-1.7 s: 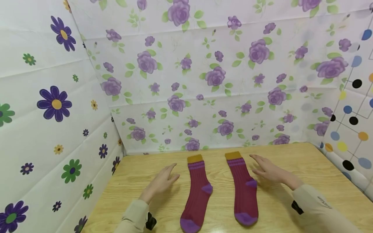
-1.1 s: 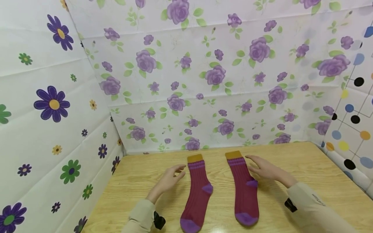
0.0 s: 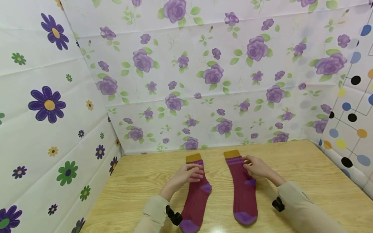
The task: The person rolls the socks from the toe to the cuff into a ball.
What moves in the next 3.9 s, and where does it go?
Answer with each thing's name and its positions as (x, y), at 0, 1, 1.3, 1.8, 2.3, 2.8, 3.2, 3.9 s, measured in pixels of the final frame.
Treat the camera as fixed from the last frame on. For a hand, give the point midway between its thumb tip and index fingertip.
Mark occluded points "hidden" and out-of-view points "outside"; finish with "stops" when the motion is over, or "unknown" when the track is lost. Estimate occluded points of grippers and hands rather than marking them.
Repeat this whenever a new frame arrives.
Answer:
maroon sock with mustard cuff: (243, 186) (243, 187) (243, 186) (240, 186) (236, 187) (233, 188) stops
left hand: (198, 166) (217, 171) (219, 172) (222, 174) (223, 178) (228, 189) (225, 197) (225, 198)
right hand: (239, 161) (241, 168) (239, 168) (235, 162) (231, 163) (228, 164) (228, 163) (229, 160)

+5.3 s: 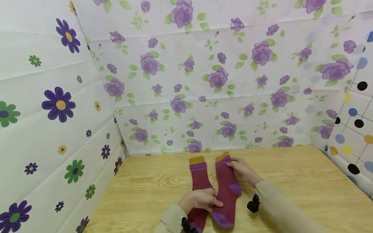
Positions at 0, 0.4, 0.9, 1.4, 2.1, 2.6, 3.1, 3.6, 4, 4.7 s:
maroon sock with mustard cuff: (227, 188) (221, 188) (215, 187) (209, 188) (201, 188) (200, 188) (200, 190) stops
left hand: (221, 200) (215, 201) (208, 201) (202, 200) (197, 198) (196, 196) (193, 208) (186, 214) (186, 210) (184, 194)
right hand: (224, 160) (219, 159) (212, 159) (206, 159) (200, 162) (198, 162) (201, 166) (202, 166) (202, 172) (200, 177)

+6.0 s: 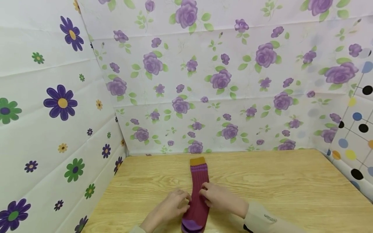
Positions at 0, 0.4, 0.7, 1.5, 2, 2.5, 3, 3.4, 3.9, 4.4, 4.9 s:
left hand: (189, 201) (190, 211) (189, 218) (189, 223) (189, 216) (189, 216) (191, 220) (191, 215) (193, 211) stops
right hand: (199, 195) (198, 202) (197, 208) (193, 222) (190, 218) (191, 215) (193, 216) (195, 214) (192, 213) (195, 210) (195, 209)

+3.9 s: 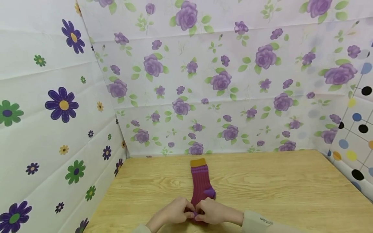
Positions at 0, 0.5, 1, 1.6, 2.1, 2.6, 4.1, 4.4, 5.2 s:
right hand: (193, 215) (196, 211) (196, 211) (197, 208) (198, 210) (199, 213) (202, 208) stops

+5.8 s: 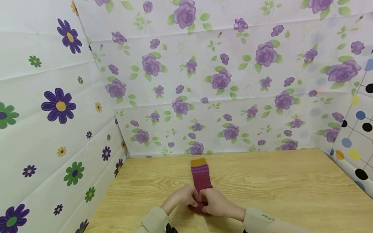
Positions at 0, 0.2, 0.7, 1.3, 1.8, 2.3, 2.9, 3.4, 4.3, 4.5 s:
left hand: (196, 202) (195, 201) (193, 199) (194, 198) (192, 197) (194, 196) (197, 199) (198, 200) (194, 193) (194, 192)
right hand: (199, 204) (199, 204) (199, 206) (199, 204) (202, 203) (202, 202) (202, 200) (204, 198) (202, 193) (202, 193)

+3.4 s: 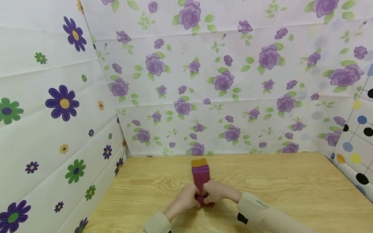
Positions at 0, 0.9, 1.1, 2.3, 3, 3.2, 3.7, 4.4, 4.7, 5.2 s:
left hand: (199, 200) (195, 194) (195, 192) (196, 190) (197, 187) (197, 187) (197, 192) (202, 192) stops
right hand: (205, 198) (203, 194) (203, 194) (203, 194) (204, 193) (204, 193) (206, 192) (207, 191) (206, 190) (205, 185)

